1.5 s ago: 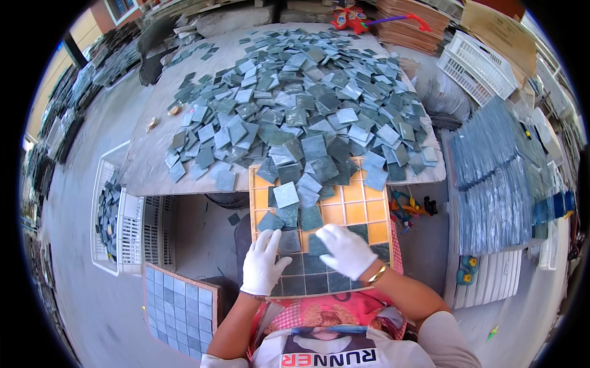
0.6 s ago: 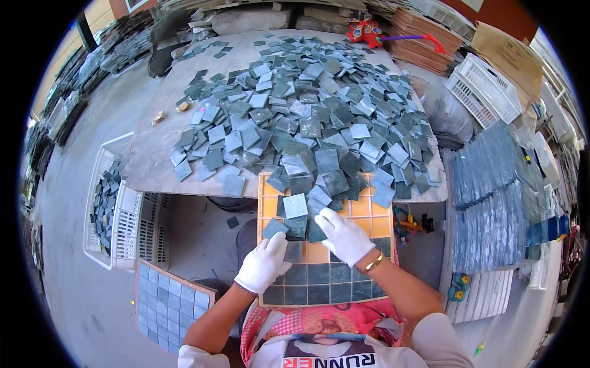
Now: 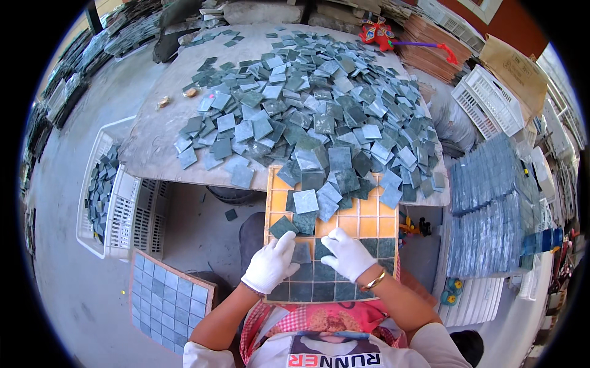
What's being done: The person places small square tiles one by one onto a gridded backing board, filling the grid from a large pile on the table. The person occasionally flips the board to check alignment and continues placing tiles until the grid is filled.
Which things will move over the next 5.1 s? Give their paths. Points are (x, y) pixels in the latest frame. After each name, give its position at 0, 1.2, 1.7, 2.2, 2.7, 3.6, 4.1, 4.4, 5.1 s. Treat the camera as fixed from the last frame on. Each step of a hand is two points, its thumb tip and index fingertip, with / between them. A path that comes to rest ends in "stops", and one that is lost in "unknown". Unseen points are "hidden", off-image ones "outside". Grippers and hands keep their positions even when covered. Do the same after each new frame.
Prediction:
dark green square tile: (283, 228) (283, 247) (281, 248) hidden hidden hidden hidden hidden hidden
pale blue-green square tile: (305, 201) (305, 201) (305, 201) (305, 201) (305, 201) (318, 221) (326, 227) stops
mottled green square tile: (305, 222) (301, 225) (290, 225) (285, 225) (281, 225) (281, 225) (281, 225) hidden hidden
left hand: (296, 266)/(292, 244) (273, 258)/(278, 237) (269, 248)/(274, 231) (302, 246)/(290, 213) (285, 254)/(280, 225) (286, 249)/(275, 219) (287, 266)/(276, 240) (292, 217)/(287, 190) (286, 215)/(281, 193)
right hand: (326, 259)/(324, 238) (304, 239)/(311, 211) (291, 239)/(295, 214) (315, 238)/(327, 228) (304, 237)/(309, 211) (321, 234)/(322, 207) (331, 237)/(330, 226) (330, 214)/(326, 209) (317, 200)/(320, 193)

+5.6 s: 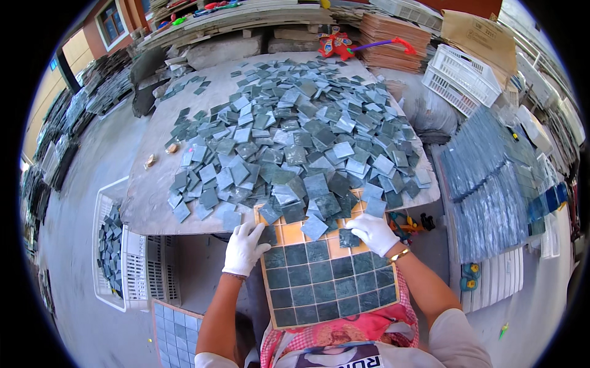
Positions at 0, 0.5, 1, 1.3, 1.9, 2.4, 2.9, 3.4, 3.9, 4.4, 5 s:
blue-gray square tile: (314, 227) (314, 227) (309, 224) (333, 236) (345, 239) (334, 247) (334, 247) (334, 247) hidden hidden hidden
dark green square tile: (349, 238) (337, 245) hidden hidden hidden hidden hidden hidden hidden hidden hidden
dark slate square tile: hidden hidden hidden hidden hidden hidden (341, 208) (375, 235) (371, 255) (375, 239) (376, 239)
gray-green square tile: hidden hidden hidden hidden hidden hidden (315, 223) (309, 226) (337, 266) (353, 266) (328, 258)
left hand: (267, 246)/(262, 225) (268, 248)/(261, 228) (266, 240)/(263, 223) (276, 240)/(272, 220) (269, 243)/(267, 224) (279, 247)/(274, 226) (322, 230)/(305, 216) (317, 232)/(305, 212) (336, 276)/(331, 255) (356, 278)/(347, 256) (329, 270)/(320, 250)
right hand: (352, 231)/(349, 227) (336, 253)/(337, 244) (306, 237)/(318, 219) (348, 221)/(340, 221) (348, 248)/(351, 232) (350, 257)/(354, 242) (343, 219)/(341, 197) (377, 243)/(374, 228) (368, 265)/(371, 249) (371, 252)/(371, 232) (353, 252)/(354, 226)

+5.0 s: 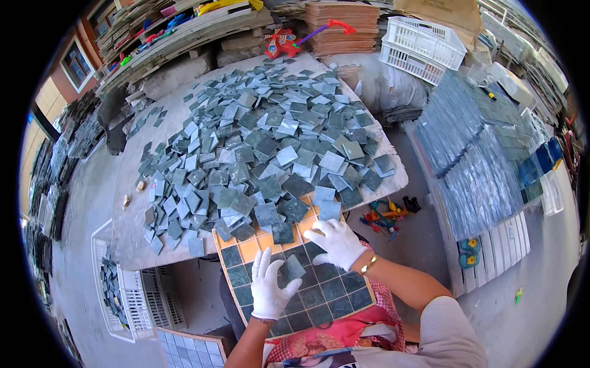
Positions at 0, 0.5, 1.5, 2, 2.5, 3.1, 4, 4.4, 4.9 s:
green square tile: hidden (293, 217) (309, 237) (309, 232) (311, 228) (311, 230) (311, 230) (311, 230) hidden
dark green square tile: hidden hidden (320, 189) (320, 204) (316, 200) (321, 202) stops
dark green square tile: hidden hidden hidden hidden hidden (307, 160) (320, 138) (331, 222) (326, 222)
left hand: (295, 281)/(281, 263) (293, 229)/(284, 207) (312, 250)/(301, 228) (311, 248)/(300, 225) (314, 239)/(309, 227) (299, 218)/(282, 203) (300, 239)/(294, 215) (305, 224)/(299, 199) (313, 229)/(299, 206)
right hand: (318, 258)/(312, 233) (312, 217)/(300, 196) (322, 183)/(319, 178) (326, 206)/(324, 197) (310, 206)/(313, 191) (318, 164)/(321, 139) (319, 153)/(320, 132) (340, 235)/(335, 214) (327, 206)/(328, 191)

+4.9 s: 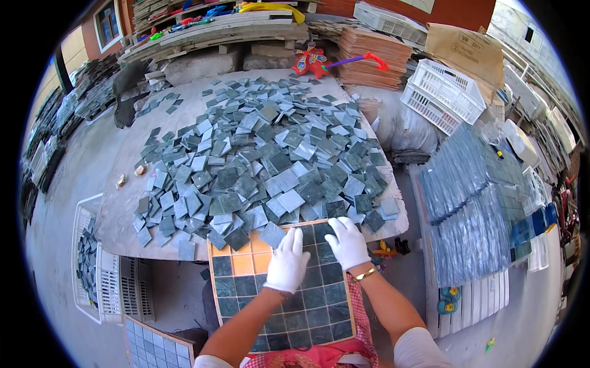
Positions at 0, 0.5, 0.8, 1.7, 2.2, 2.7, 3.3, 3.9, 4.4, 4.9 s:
dark gray-green square tile: hidden hidden hidden (235, 241) (242, 238) (259, 262) (259, 263) (266, 262) (261, 264) (261, 264)
dark green square tile: hidden hidden hidden (276, 231) (281, 261) stops
left hand: (310, 255)/(302, 231) (314, 262)/(311, 239) (314, 262)/(309, 240) (243, 258)/(235, 242) (249, 248)/(239, 227) (267, 272)/(261, 253) (267, 272)/(260, 253) (274, 273)/(271, 258) (261, 239)/(254, 213) (219, 206)/(226, 208)
right hand: (328, 236)/(333, 222) (336, 227)/(331, 216) (341, 209)/(333, 201) (294, 234)/(290, 218) (299, 259)/(295, 249) (290, 252)/(288, 247) (339, 204)/(336, 196) (286, 233)/(289, 221) (298, 184)/(302, 170) (267, 227)/(264, 204)

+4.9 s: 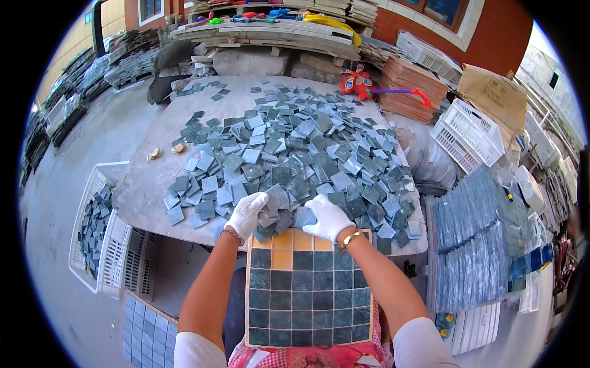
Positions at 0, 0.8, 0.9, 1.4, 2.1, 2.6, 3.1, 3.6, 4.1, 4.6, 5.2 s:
blue-gray square tile: (268, 218) (278, 257) (279, 257) (287, 257) hidden hidden hidden hidden hidden hidden hidden
gray-green square tile: (304, 218) (325, 240) (325, 240) (326, 241) (326, 241) (325, 239) (324, 242) (326, 241) (326, 241) hidden hidden
green square tile: hidden hidden hidden hidden hidden hidden hidden hidden (294, 229) (309, 241) (309, 241)
left hand: (268, 200)/(272, 203) (276, 274)/(279, 255) (281, 279)/(287, 257) (280, 267)/(280, 250) (296, 270)/(297, 248) (293, 270)/(293, 249) (293, 270)/(293, 249) (277, 224)/(264, 203) (290, 239)/(285, 217) (305, 250)/(303, 238) (276, 220)/(268, 202)
right hand: (308, 228)/(307, 206) (325, 249)/(328, 232) (326, 251)/(329, 230) (326, 244)/(332, 234) (325, 239)/(328, 227) (318, 238)/(323, 216) (316, 247)/(315, 232) (300, 202)/(305, 181) (315, 220)/(318, 204) (312, 250)/(312, 233) (287, 219)/(282, 202)

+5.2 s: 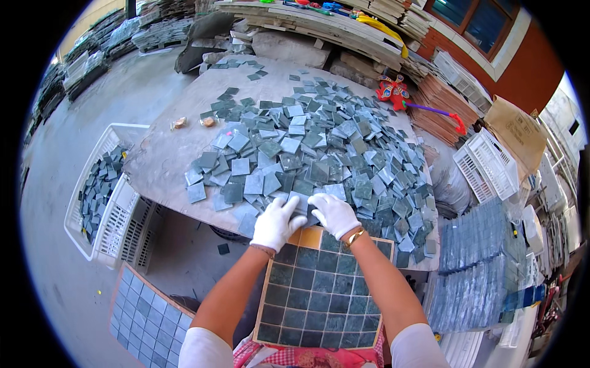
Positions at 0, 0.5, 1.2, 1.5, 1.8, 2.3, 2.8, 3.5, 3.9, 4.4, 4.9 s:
green square tile: hidden (314, 210) (309, 237) (310, 236) (310, 236) (310, 236) (310, 236) hidden hidden hidden hidden
left hand: (303, 216)/(296, 196) (261, 171)/(265, 176) (274, 219)/(261, 195) (286, 219)/(287, 196) (269, 191)/(264, 171) (292, 244)/(293, 221) (299, 258)/(296, 227) (295, 231)/(298, 212) (300, 239)/(300, 214) (283, 227)/(284, 205) (276, 312)/(274, 284)
right hand: (312, 216)/(310, 197) (320, 206)/(319, 200) (313, 238)/(317, 230) (303, 202)/(309, 187) (315, 208)/(315, 198) (305, 243)/(310, 226) (323, 247)/(332, 232) (313, 255)/(308, 237) (377, 227)/(388, 205) (253, 309)/(256, 275) (335, 317)/(348, 287)

